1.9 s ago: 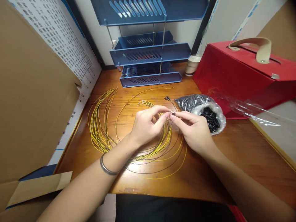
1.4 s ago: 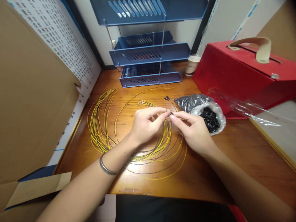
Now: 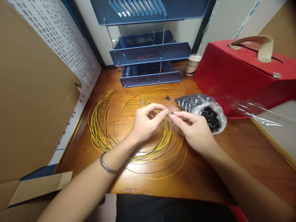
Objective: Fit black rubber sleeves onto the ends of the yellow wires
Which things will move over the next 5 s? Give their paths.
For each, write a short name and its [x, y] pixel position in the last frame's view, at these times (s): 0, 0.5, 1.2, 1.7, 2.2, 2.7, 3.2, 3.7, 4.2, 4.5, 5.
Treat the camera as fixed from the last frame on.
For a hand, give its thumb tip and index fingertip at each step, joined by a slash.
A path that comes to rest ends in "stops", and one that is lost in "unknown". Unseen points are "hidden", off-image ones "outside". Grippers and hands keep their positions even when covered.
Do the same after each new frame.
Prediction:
black rubber sleeve: [172, 113] [173, 112] [172, 112] [172, 113] [171, 113] [171, 115] [171, 116] [166, 112] [158, 100] [167, 98] [164, 104]
thin yellow wire: [117, 137] [117, 137] [116, 138] [116, 138] [116, 139] [116, 138] [116, 138] [117, 139] [138, 143] [151, 146] [150, 146]
left hand: [170, 112]/[168, 112] [169, 113]/[168, 112] [170, 114]/[170, 113] [167, 115]/[170, 115] [166, 117]/[170, 116] [167, 118]/[171, 115] [172, 123]/[174, 116] [170, 115]/[166, 112] [161, 108]/[157, 110] [138, 105]/[131, 108] [130, 110]/[127, 113]
right hand: [169, 117]/[166, 118] [170, 116]/[167, 121] [171, 114]/[166, 118] [171, 114]/[167, 120] [170, 115]/[166, 122] [171, 118]/[170, 128] [170, 117]/[171, 128] [168, 117]/[166, 129] [173, 115]/[169, 117] [177, 110]/[174, 112] [178, 111]/[178, 112]

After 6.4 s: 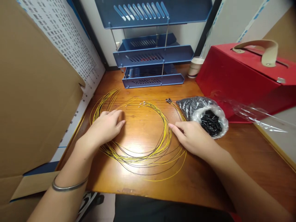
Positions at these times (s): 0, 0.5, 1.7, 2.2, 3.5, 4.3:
thin yellow wire: hidden [132, 106] [168, 109] [158, 93] [183, 120] [173, 110]
left hand: [124, 120]/[122, 119] [129, 108]/[128, 106] [164, 121]/[172, 120] [143, 90]/[138, 86] [179, 133]/[167, 136] [172, 120]/[169, 129]
right hand: [170, 125]/[177, 137] [169, 127]/[180, 142] [174, 121]/[170, 110] [177, 116]/[173, 118] [179, 110]/[176, 114] [180, 115]/[178, 121]

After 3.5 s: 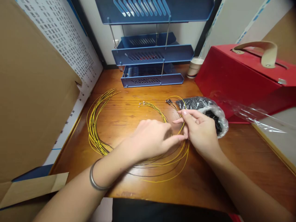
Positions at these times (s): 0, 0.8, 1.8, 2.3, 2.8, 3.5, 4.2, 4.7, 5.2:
thin yellow wire: [185, 120] [174, 110] [178, 116] [178, 113] [180, 108] [187, 102] [190, 98] [197, 96] [202, 96]
left hand: [181, 134]/[167, 136] [173, 121]/[170, 129] [173, 124]/[164, 134] [170, 120]/[164, 126] [168, 119]/[164, 123] stops
right hand: [180, 110]/[177, 114] [182, 115]/[179, 121] [178, 111]/[186, 104] [178, 114]/[171, 111] [174, 117]/[169, 113] [176, 115]/[171, 109] [176, 115]/[176, 104] [175, 116]/[175, 103] [176, 116]/[170, 111]

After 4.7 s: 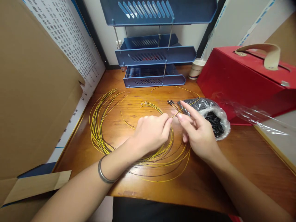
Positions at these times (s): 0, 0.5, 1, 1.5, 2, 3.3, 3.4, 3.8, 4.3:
thin yellow wire: [199, 97] [204, 97] [209, 97] [215, 100] [225, 109] [247, 123] [249, 127] [246, 138] [248, 140]
left hand: [171, 120]/[165, 125] [170, 120]/[166, 124] [171, 120]/[165, 125] [171, 120]/[164, 125] [171, 121]/[165, 126] [171, 120]/[168, 124] [170, 119]/[167, 123] [168, 117]/[167, 121] [168, 115]/[167, 118]
right hand: [177, 116]/[177, 104] [178, 117]/[171, 112] [189, 111]/[175, 109] [195, 109]/[179, 106] [192, 110]/[174, 110] [183, 116]/[184, 105] [182, 117]/[185, 103] [172, 122]/[170, 119] [174, 121]/[173, 114]

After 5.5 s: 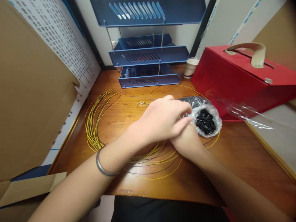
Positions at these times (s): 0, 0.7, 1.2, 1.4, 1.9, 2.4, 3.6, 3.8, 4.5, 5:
black rubber sleeve: hidden hidden [208, 103] [161, 103] [157, 109] [161, 111] [164, 115] [165, 115] [162, 112] [165, 114]
left hand: [190, 118]/[187, 116] [210, 118]/[215, 121] [202, 107]/[203, 106] [164, 108]/[163, 105] [162, 108]/[158, 111] [164, 111]/[164, 113] [168, 116]/[166, 117] [168, 117]/[167, 118] [169, 115]/[164, 116] [168, 117]/[166, 116]

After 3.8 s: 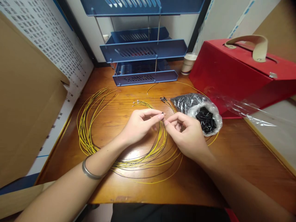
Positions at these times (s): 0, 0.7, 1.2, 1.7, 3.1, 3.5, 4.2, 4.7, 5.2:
thin yellow wire: [218, 134] [215, 135] [217, 135] [216, 136] [213, 137] stops
right hand: [165, 123]/[167, 128] [165, 122]/[165, 121] [167, 121]/[167, 124] [168, 120]/[168, 124] [168, 120]/[166, 122] [168, 121]/[166, 124] [167, 123]/[165, 126] [165, 124]/[165, 121] [166, 124]/[164, 125]

